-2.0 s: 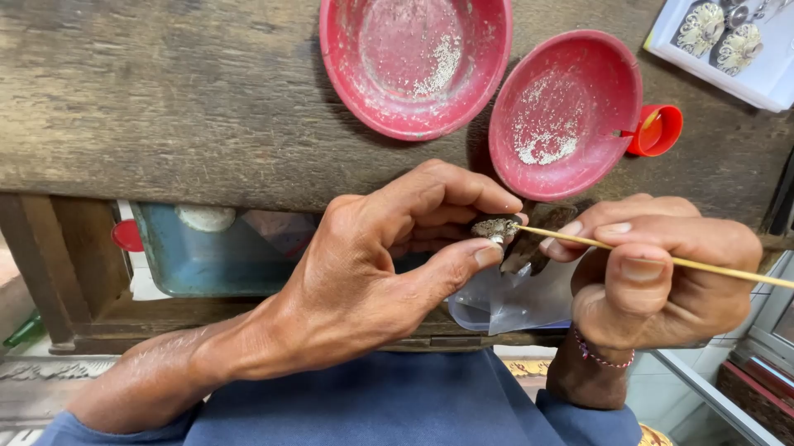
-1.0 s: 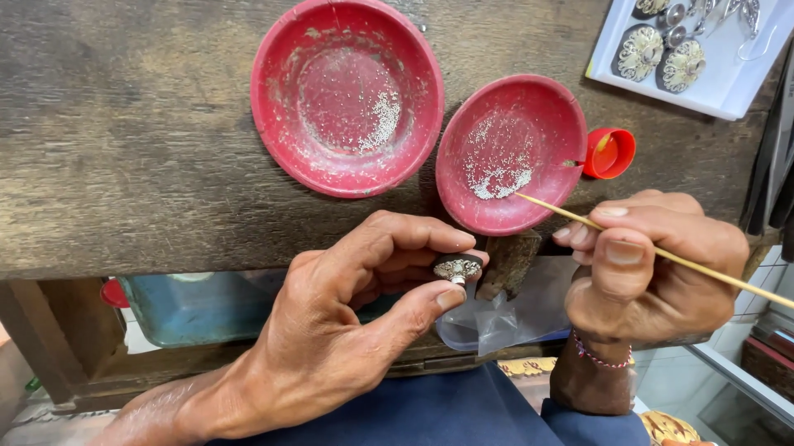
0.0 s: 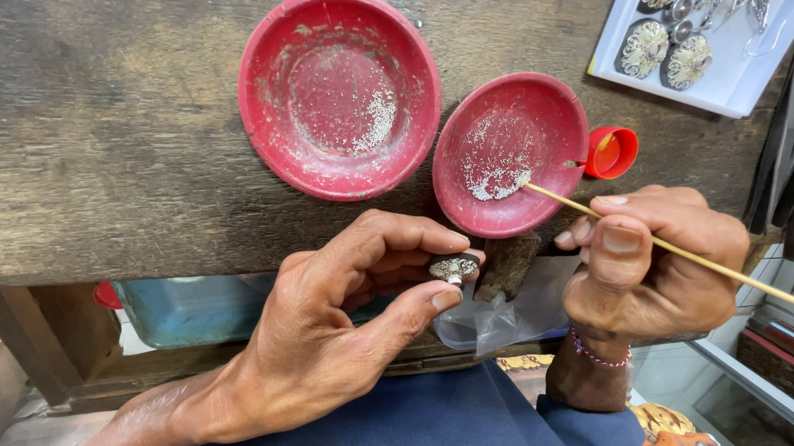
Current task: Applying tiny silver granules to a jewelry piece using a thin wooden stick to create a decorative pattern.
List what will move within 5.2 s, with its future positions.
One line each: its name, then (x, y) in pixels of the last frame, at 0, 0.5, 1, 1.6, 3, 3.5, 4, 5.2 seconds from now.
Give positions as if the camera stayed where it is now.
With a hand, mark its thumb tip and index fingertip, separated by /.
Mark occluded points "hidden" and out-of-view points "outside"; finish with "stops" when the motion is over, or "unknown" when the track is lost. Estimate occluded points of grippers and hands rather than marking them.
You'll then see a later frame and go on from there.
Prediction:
thin wooden stick: (659, 242) (653, 241) (648, 245) (633, 272) (624, 271) (624, 271) (726, 264) (667, 251)
left hand: (452, 296)/(454, 241) (448, 295)/(453, 241) (450, 294)/(456, 243) (453, 299)/(457, 247) (455, 300)/(461, 254) (455, 300)/(461, 254) (458, 303)/(463, 256) (451, 296)/(460, 249)
right hand: (626, 211)/(615, 215) (617, 207)/(598, 215) (622, 222)/(619, 214) (651, 265)/(623, 252) (601, 260)/(584, 245) (603, 264)/(585, 244) (700, 241)/(676, 223) (615, 212)/(605, 200)

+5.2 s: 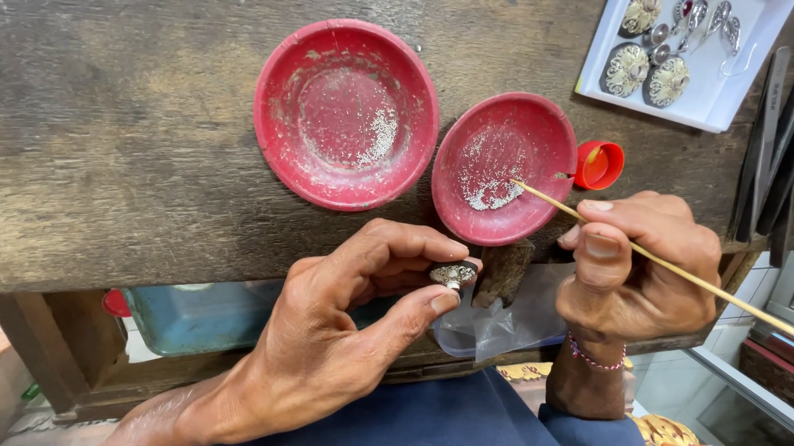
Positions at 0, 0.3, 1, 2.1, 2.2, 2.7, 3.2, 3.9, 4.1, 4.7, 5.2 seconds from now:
thin wooden stick: (653, 256) (651, 256) (652, 254) (648, 256) (646, 258) (637, 258) (635, 259) (637, 264) (619, 290) (619, 300) (611, 294)
right hand: (603, 220)/(594, 209) (601, 221)/(592, 210) (609, 219)/(600, 212) (604, 223)/(597, 217) (602, 225)/(595, 215) (590, 221)/(581, 216) (585, 225)/(580, 215) (615, 251)/(611, 232) (611, 295)/(597, 261) (590, 290)/(577, 270) (581, 287)/(569, 263)

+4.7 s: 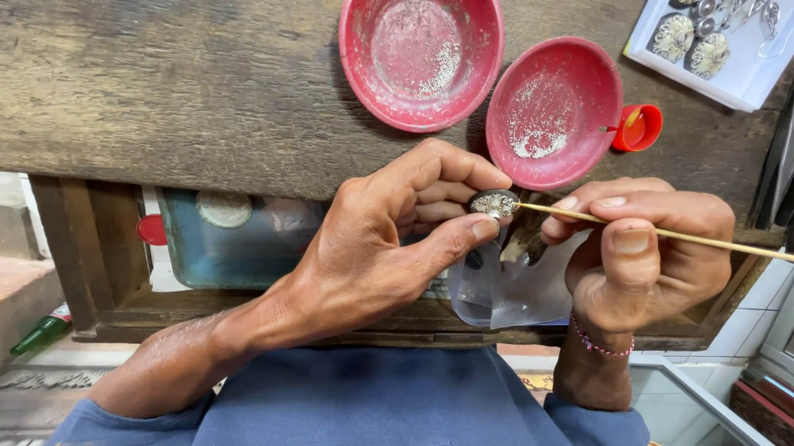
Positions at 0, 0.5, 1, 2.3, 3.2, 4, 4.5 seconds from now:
thin wooden stick: (658, 230) (649, 226) (647, 226) (647, 223) (651, 214) (666, 210) (691, 214)
left hand: (491, 227)/(502, 184) (493, 228)/(500, 183) (493, 228)/(500, 183) (492, 231)/(499, 188) (498, 234)/(516, 197) (496, 228)/(503, 189) (496, 226)/(497, 186)
right hand: (632, 216)/(615, 209) (624, 214)/(607, 204) (624, 211)/(610, 203) (627, 212)/(613, 203) (628, 201)/(606, 194) (662, 193)/(640, 193) (679, 194)/(671, 173)

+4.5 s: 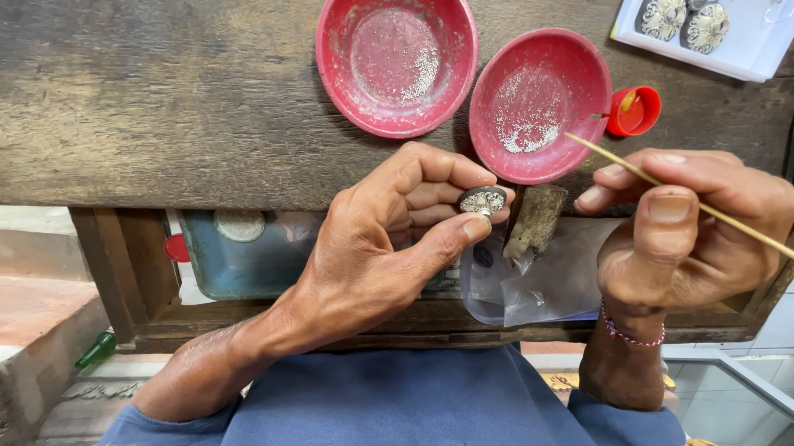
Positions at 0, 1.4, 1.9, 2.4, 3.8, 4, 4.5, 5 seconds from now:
ornate silver jewelry piece on dark base: (481, 201) (490, 212) (489, 213) (488, 212) (489, 213) (491, 214) stops
thin wooden stick: (689, 199) (650, 216) (647, 213) (650, 215) (653, 215) (661, 215) (653, 210) (657, 203)
left hand: (483, 225)/(482, 186) (488, 234)/(500, 194) (488, 233)/(499, 193) (486, 232)/(499, 194) (486, 231)/(497, 192) (487, 235)/(497, 195) (490, 239)/(506, 202) (491, 241)/(508, 201)
right hand: (673, 179)/(665, 158) (617, 208)/(610, 196) (615, 203)/(606, 195) (616, 208)/(607, 195) (619, 205)/(610, 196) (628, 207)/(617, 193) (614, 204)/(603, 190) (625, 189)/(617, 187)

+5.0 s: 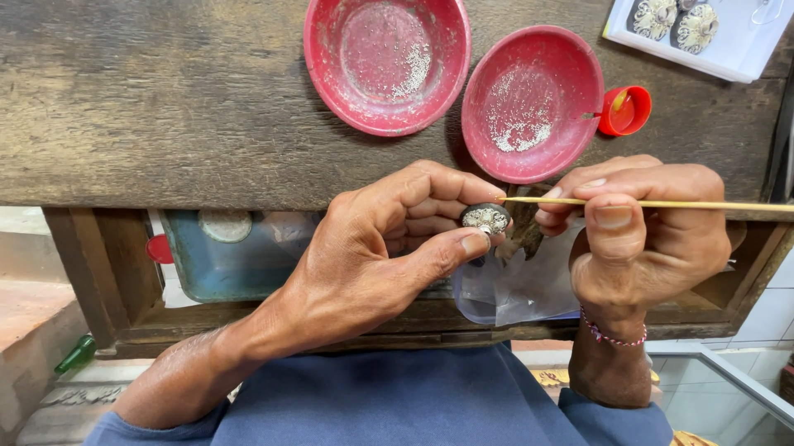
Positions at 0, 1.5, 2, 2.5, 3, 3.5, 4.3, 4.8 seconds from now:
ornate silver jewelry piece on dark base: (485, 219) (484, 209) (485, 206) (480, 207) (482, 211) (481, 210) stops
thin wooden stick: (648, 203) (775, 182) (776, 172) (644, 218) (645, 222) (640, 222) (667, 207) (666, 191)
left hand: (482, 241)/(499, 201) (479, 238)/(487, 191) (481, 236)/(488, 188) stops
right hand: (616, 189)/(607, 187) (707, 128)/(699, 127) (758, 142)/(736, 147) (626, 207)/(615, 196) (613, 212)/(604, 200) (607, 205)/(597, 200) (642, 194)/(634, 183) (630, 165)/(626, 166)

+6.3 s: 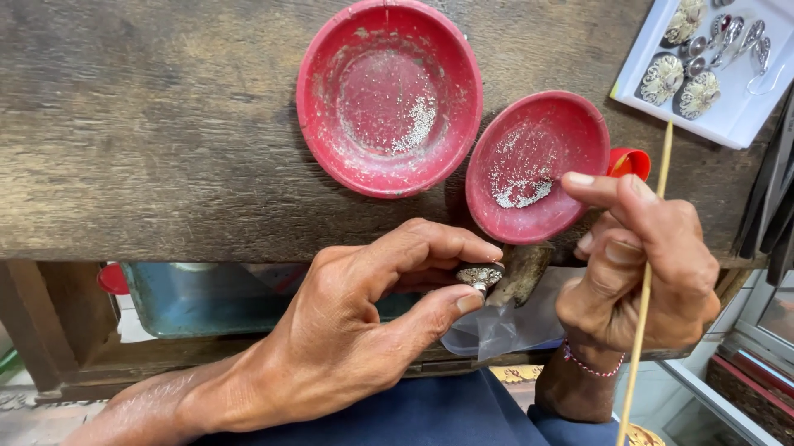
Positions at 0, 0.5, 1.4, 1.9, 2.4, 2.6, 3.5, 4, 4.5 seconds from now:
thin wooden stick: (646, 282) (598, 282) (596, 282) (651, 284) (668, 280) (675, 276) (658, 273) stops
right hand: (628, 236)/(629, 192) (583, 215)/(569, 192) (574, 234)/(563, 199) (627, 244)/(631, 208) (638, 252)/(627, 225) (647, 245)/(639, 222) (613, 236)/(625, 227) (612, 236)/(621, 226) (605, 236)/(615, 226)

